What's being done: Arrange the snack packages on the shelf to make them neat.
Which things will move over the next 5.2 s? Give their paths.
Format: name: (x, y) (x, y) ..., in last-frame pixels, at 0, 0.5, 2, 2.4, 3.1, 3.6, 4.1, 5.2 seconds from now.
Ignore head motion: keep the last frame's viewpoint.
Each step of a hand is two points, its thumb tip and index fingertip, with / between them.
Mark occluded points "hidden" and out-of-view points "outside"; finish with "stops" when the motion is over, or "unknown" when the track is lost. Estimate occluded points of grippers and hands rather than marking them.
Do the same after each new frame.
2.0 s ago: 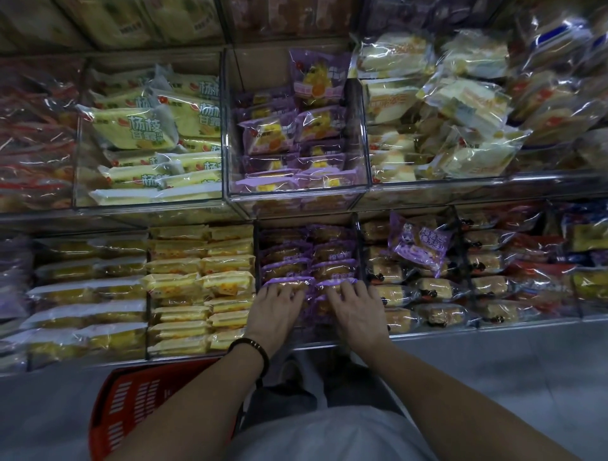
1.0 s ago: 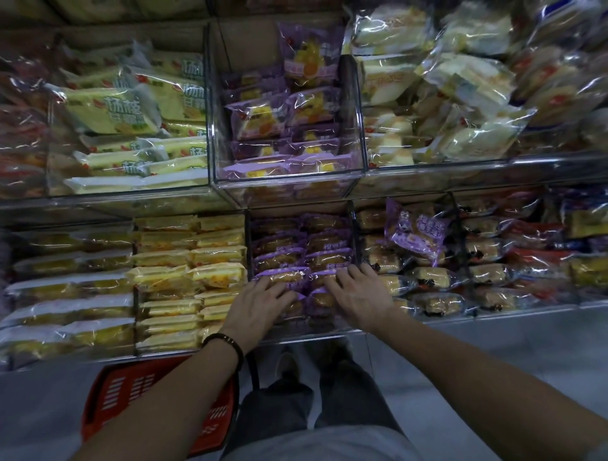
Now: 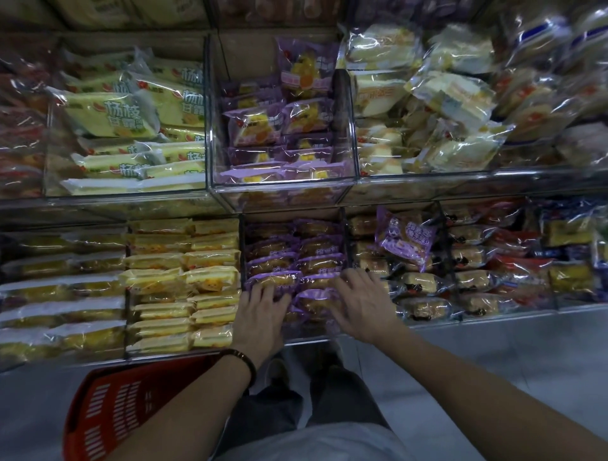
purple snack package: (406, 237) (400, 235) (324, 302) (326, 302) (326, 303) (319, 300) (319, 304) (323, 304)
left hand: (284, 325)/(286, 292) (291, 317)/(282, 285) (257, 325)/(261, 312) (261, 320)/(263, 306) (261, 322)/(264, 317) (281, 309)/(289, 290) (264, 310)/(281, 294) (305, 311)/(302, 293)
right hand: (330, 304)/(336, 285) (400, 243)/(421, 240) (287, 346)/(295, 313) (287, 329)/(292, 309) (287, 330)/(294, 314) (326, 320)/(337, 291) (343, 311)/(323, 288) (351, 321)/(356, 298)

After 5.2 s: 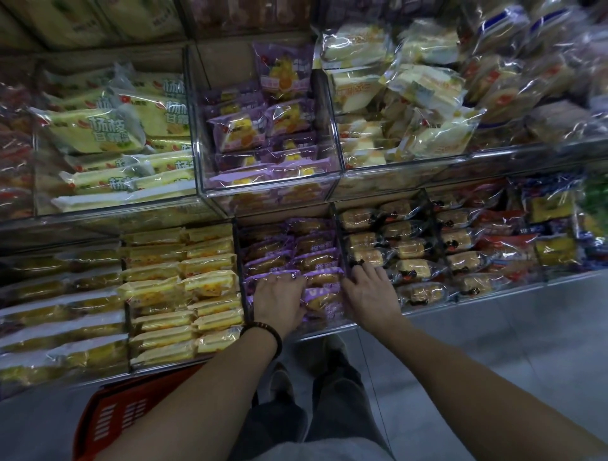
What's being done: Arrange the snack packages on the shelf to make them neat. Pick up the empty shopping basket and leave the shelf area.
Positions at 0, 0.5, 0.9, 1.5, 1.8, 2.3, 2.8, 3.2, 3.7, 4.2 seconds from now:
left hand: (305, 307)/(300, 290) (297, 302)/(304, 284) (305, 317)/(304, 305) (281, 379)/(275, 370) (214, 459)/(207, 453) outside outside outside outside/(3, 441) (66, 440)/(90, 407)
right hand: (350, 312)/(353, 289) (345, 302)/(346, 281) (332, 330)/(331, 300) (323, 367)/(318, 338) (242, 416)/(245, 395) outside outside outside outside outside

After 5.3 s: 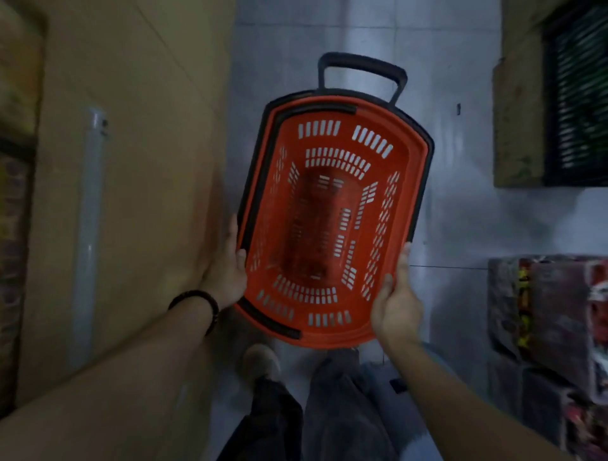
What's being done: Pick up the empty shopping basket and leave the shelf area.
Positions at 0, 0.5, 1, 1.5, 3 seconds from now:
red shopping basket: (328, 219) (359, 108) outside outside outside
left hand: (246, 239)/(236, 200) (288, 116)/(271, 80) outside outside outside
right hand: (390, 271)/(414, 243) (425, 162)/(448, 107) (461, 1)/outside outside outside

